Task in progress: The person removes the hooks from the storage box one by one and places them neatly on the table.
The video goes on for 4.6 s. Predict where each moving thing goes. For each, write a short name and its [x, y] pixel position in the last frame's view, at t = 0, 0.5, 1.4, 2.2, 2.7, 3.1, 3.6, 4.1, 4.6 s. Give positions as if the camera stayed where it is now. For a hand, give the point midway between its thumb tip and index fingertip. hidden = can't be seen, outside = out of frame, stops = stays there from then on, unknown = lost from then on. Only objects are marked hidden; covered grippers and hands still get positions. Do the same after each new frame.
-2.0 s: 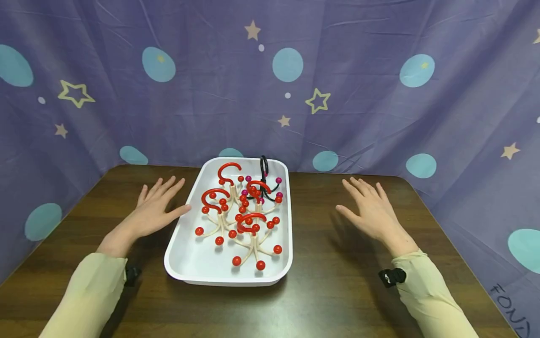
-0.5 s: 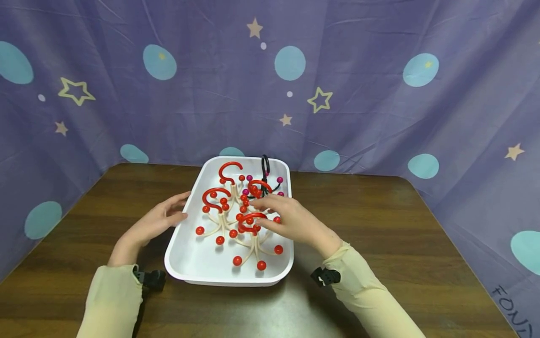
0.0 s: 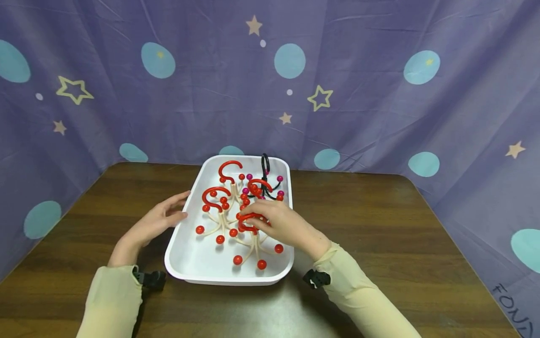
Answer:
cream multi-prong hook with red handle and tips: [255, 240] [255, 240] [268, 224] [293, 208] [313, 196] [321, 192] [325, 188] stops
right hand: [238, 220] [238, 217] [255, 197] [281, 179] [302, 168] [312, 165] [319, 163] stops

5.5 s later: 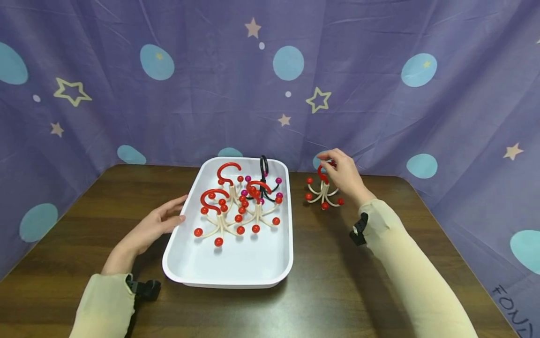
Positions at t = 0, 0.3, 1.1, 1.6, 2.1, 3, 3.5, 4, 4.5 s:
cream multi-prong hook with red handle and tips: [258, 208] [258, 208] [258, 208] [258, 208] [259, 208] [259, 204] [264, 201] [277, 201] [299, 201]
right hand: [312, 160] [298, 162] [255, 186] [248, 185] [244, 183] [247, 176] [250, 171] [269, 169] [291, 169]

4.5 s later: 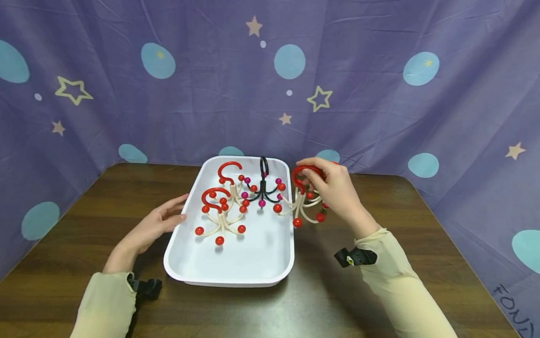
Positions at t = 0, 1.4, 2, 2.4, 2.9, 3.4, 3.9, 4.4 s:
cream multi-prong hook with red handle and tips: [300, 199] [334, 210] [333, 212] [331, 212] stops
right hand: [293, 168] [332, 182] [333, 186] [332, 186] [331, 185] [328, 188] [328, 189] [315, 192]

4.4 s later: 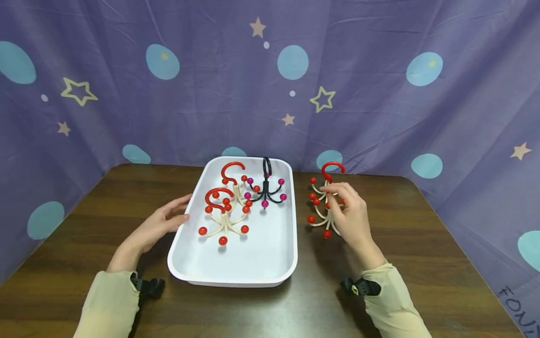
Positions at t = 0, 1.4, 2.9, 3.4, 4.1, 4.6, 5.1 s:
cream multi-prong hook with red handle and tips: [225, 218] [225, 218] [225, 218] [227, 217] [236, 206] [256, 200] [272, 201]
right hand: [318, 192] [247, 196] [201, 197] [202, 197] [216, 182] [237, 175] [256, 173]

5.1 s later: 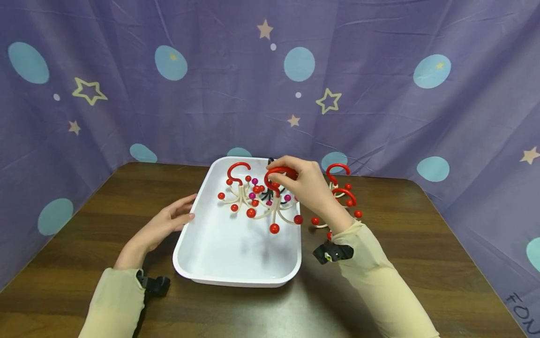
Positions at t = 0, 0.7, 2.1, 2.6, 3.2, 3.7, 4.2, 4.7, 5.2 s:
cream multi-prong hook with red handle and tips: [277, 202] [303, 212] [341, 227] [341, 232] [344, 240] [340, 242] stops
right hand: [261, 173] [290, 182] [336, 202] [337, 206] [340, 213] [334, 217] [332, 217] [329, 204] [315, 183]

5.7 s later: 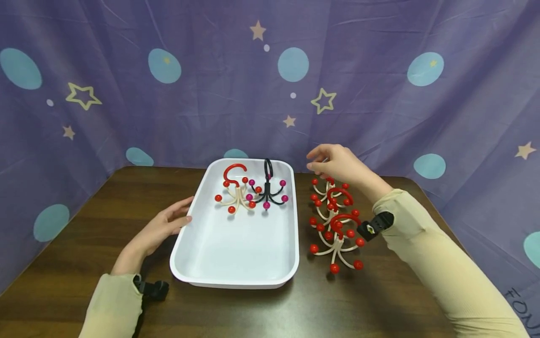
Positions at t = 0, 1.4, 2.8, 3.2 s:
black multi-prong hook with magenta tips: [267, 187] [268, 187] [273, 176] [279, 167]
right hand: [301, 163] [262, 165] [266, 148] [272, 138]

